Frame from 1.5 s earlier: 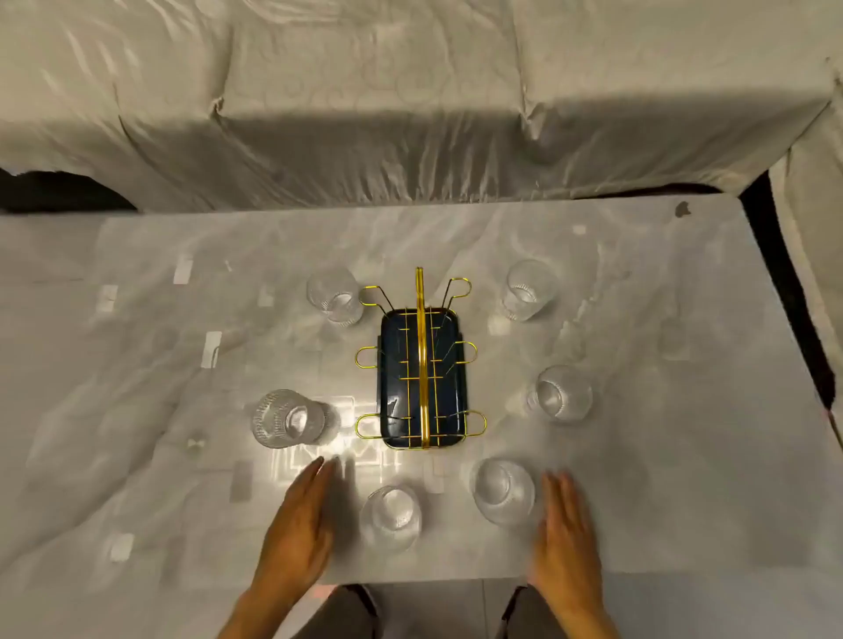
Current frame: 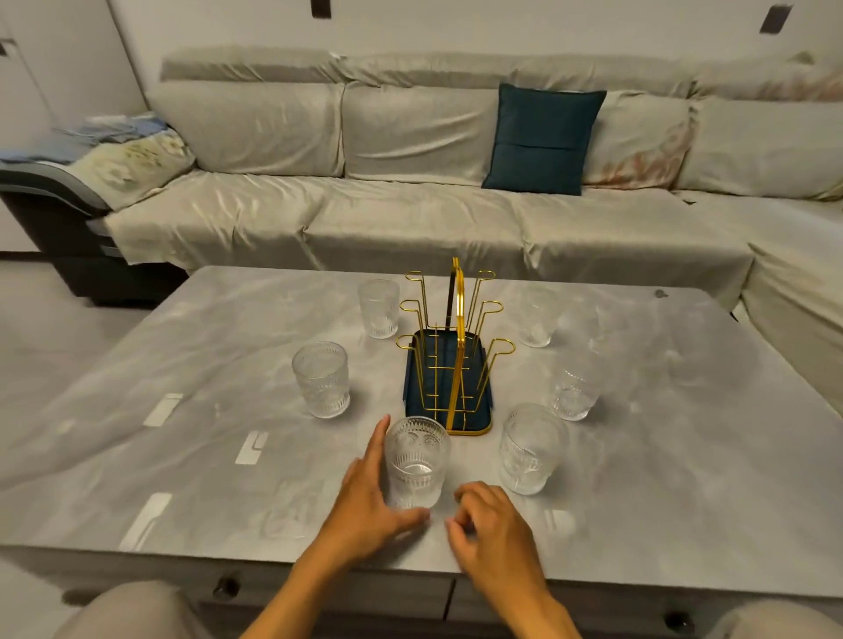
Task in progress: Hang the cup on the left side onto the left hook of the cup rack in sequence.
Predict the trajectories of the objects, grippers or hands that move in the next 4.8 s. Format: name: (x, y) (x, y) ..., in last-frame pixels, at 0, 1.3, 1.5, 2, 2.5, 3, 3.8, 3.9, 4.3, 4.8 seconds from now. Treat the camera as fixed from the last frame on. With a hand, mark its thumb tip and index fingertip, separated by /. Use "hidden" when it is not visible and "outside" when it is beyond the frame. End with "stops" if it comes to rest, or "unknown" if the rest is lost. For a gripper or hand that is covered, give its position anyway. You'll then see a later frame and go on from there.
clear ribbed glass cup: (416, 461) (387, 335) (403, 344) (405, 366) stops
clear ribbed glass cup: (323, 379) (323, 379) (323, 379) (323, 379) (323, 379) (322, 378) (354, 280) (372, 273) (398, 301) (406, 319)
left hand: (434, 512)/(400, 423) (412, 346)/(381, 294) (424, 354)/(403, 299) (427, 370)/(415, 314) (308, 402)/(270, 370) (346, 408)/(316, 380) (368, 288)/(343, 250) (380, 279)/(359, 239) (405, 303)/(394, 264) (410, 322)/(407, 289)
right hand: (446, 523)/(453, 524) (414, 470)/(434, 430) (414, 470)/(434, 431) (413, 469)/(434, 432) (413, 471)/(435, 432) (413, 472)/(437, 427) (404, 479)/(434, 427) (404, 476)/(432, 434) (409, 476)/(436, 460) (407, 469)/(435, 450)

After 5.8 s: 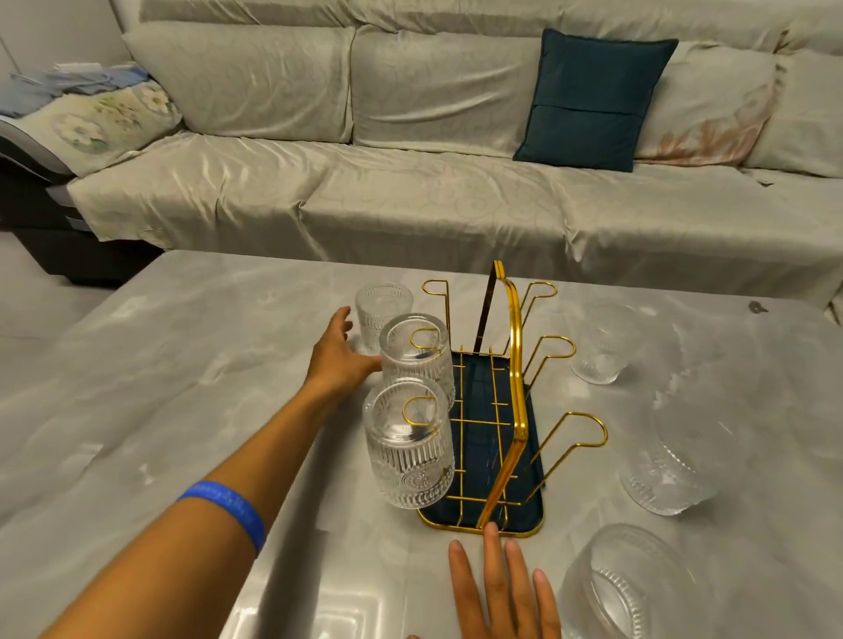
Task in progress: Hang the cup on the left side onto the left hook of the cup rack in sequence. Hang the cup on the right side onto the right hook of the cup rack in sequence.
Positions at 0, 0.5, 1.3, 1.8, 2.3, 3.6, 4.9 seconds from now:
clear ribbed glass cup: (383, 314) (365, 298) (406, 255) (437, 297) (440, 308) (427, 302) (427, 302)
clear ribbed glass cup: (630, 588) (630, 588) (630, 588) (630, 588) (630, 588) (632, 589) (655, 419)
left hand: (391, 356)/(358, 312) (389, 331)/(357, 301) (425, 253)/(381, 209) (453, 305)/(428, 255) (456, 309)/(435, 267) (483, 609)/(441, 511) (483, 608)/(441, 511)
right hand: (423, 605)/(464, 537) (434, 599)/(473, 546) (410, 612)/(464, 530) (414, 603)/(470, 538) (423, 602)/(478, 524) outside/(662, 559) (655, 428)/(714, 373)

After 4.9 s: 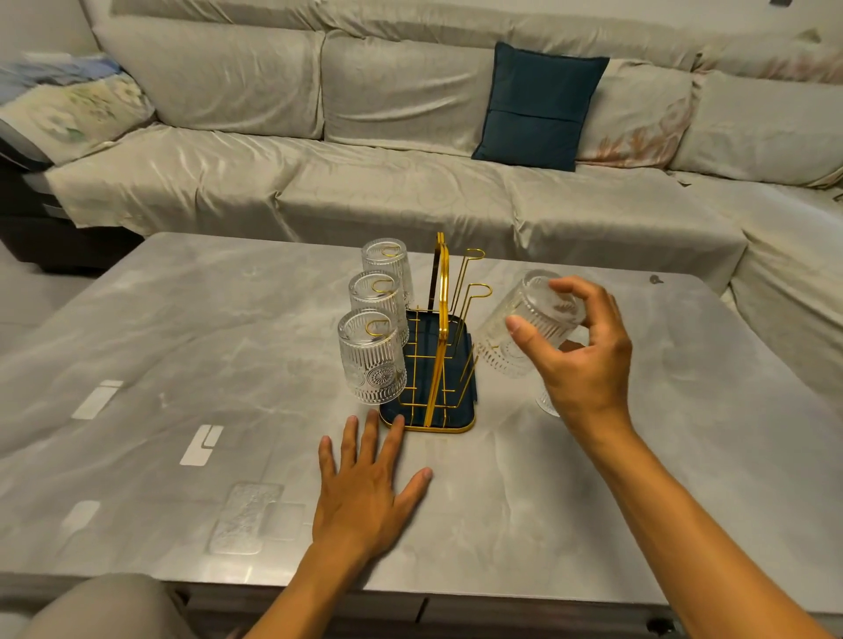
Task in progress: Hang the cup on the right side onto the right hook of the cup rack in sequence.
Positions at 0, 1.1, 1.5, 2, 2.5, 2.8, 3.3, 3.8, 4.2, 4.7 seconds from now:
clear ribbed glass cup: (529, 323) (490, 363) stops
clear ribbed glass cup: (553, 395) (553, 395) (553, 395) (587, 344) (541, 253) (501, 274) (480, 307) stops
right hand: (518, 316)/(555, 285) (474, 371)/(511, 325) (551, 396)/(617, 363) (559, 360)/(607, 312) (523, 252)/(570, 216) (478, 273)/(511, 229) (461, 309)/(472, 272) (508, 277)/(516, 273) (521, 323)/(566, 301) (510, 308)/(542, 292)

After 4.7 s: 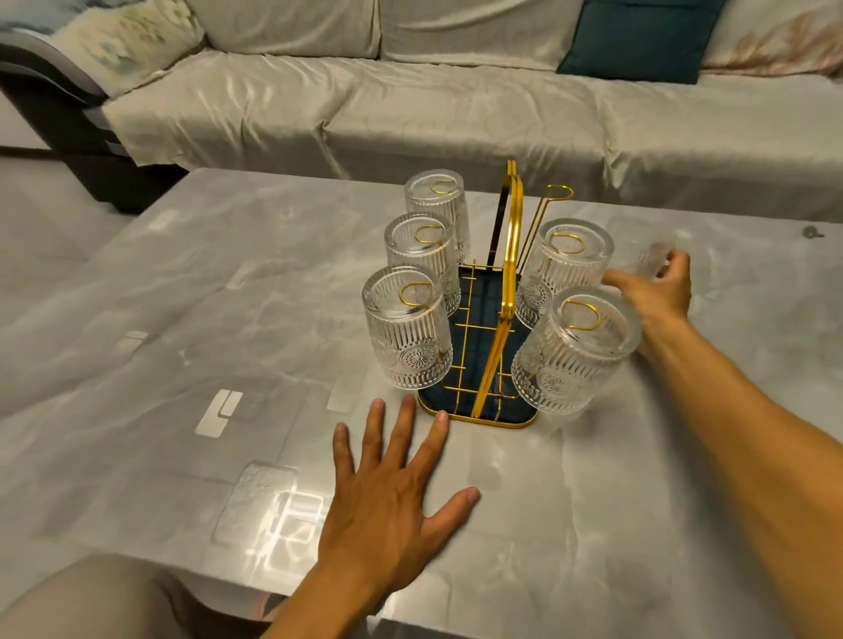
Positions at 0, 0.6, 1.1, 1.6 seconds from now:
clear ribbed glass cup: (640, 265) (677, 129) (566, 158) (548, 192)
right hand: (597, 268)/(646, 247) (651, 113)/(730, 81) (549, 176)/(592, 132) (528, 214)/(561, 169)

